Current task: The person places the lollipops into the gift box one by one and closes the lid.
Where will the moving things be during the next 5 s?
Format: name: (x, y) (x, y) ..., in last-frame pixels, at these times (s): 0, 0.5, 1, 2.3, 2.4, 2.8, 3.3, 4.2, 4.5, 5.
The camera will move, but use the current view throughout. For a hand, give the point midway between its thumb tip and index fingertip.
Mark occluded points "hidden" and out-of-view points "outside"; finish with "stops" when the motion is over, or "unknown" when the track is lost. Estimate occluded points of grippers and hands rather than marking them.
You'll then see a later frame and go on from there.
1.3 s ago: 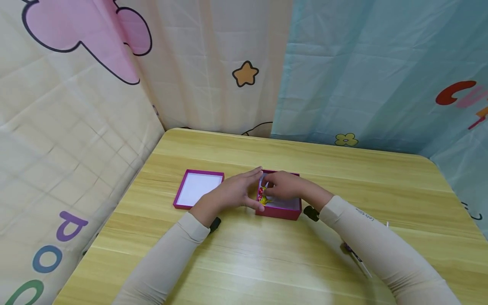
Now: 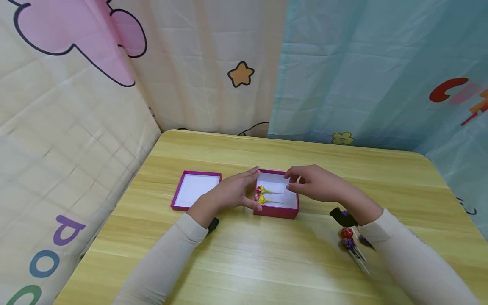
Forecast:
red lollipop: (348, 235) (348, 235) (348, 235) (347, 234) (347, 234) (346, 232) (342, 228) (319, 199) (310, 191) (290, 183)
right hand: (285, 186) (322, 194) (335, 204) (342, 231) (342, 232) (342, 234) (340, 231) (319, 202) (310, 193) (290, 186)

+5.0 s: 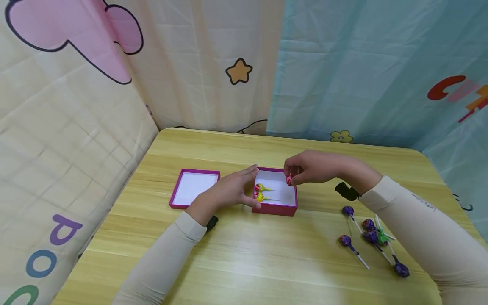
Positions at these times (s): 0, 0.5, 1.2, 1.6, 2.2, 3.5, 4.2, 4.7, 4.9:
red lollipop: (290, 180) (270, 175) (261, 180) stops
right hand: (289, 184) (269, 177) (259, 182) (257, 182) (255, 183) (260, 186) (260, 186) (277, 177) (289, 178)

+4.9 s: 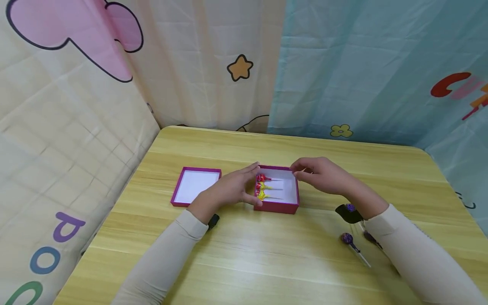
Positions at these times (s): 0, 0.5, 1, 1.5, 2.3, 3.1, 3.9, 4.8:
purple lollipop: (351, 208) (351, 208) (351, 208) (350, 211) (343, 202) (329, 193) (292, 173) (267, 175)
right hand: (291, 174) (324, 181) (344, 195) (348, 209) (343, 203) (329, 194) (292, 174) (265, 177)

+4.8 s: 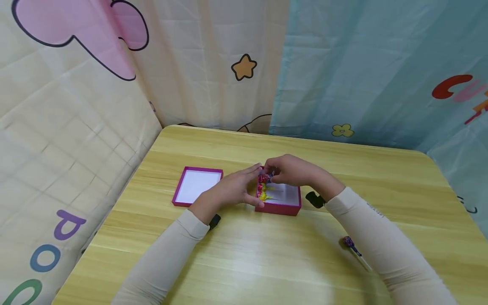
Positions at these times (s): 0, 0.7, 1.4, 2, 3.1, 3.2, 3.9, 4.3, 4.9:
right hand: (266, 179) (266, 182) (267, 184) (267, 185) (272, 192) (272, 191) (270, 189) (271, 187) (285, 183)

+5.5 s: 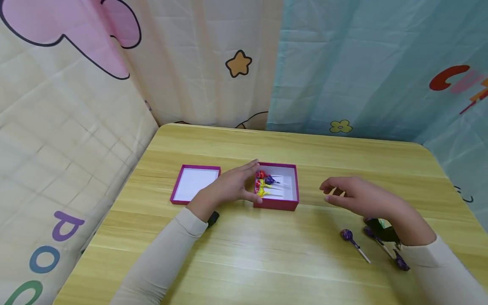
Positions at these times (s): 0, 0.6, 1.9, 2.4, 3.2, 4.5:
purple lollipop: (348, 236) (348, 236) (348, 235) (348, 231) (334, 215) (284, 183)
right hand: (321, 198) (339, 226) (343, 239) (345, 236) (332, 220) (282, 188)

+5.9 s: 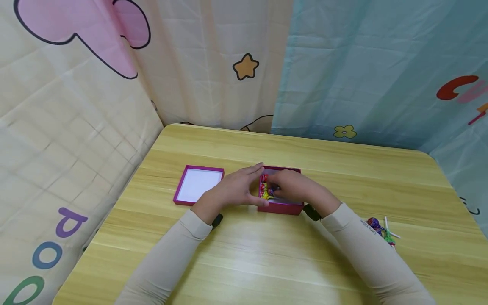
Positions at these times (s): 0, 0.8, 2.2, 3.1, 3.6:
right hand: (268, 194) (270, 194) (342, 200) (369, 220) (372, 224)

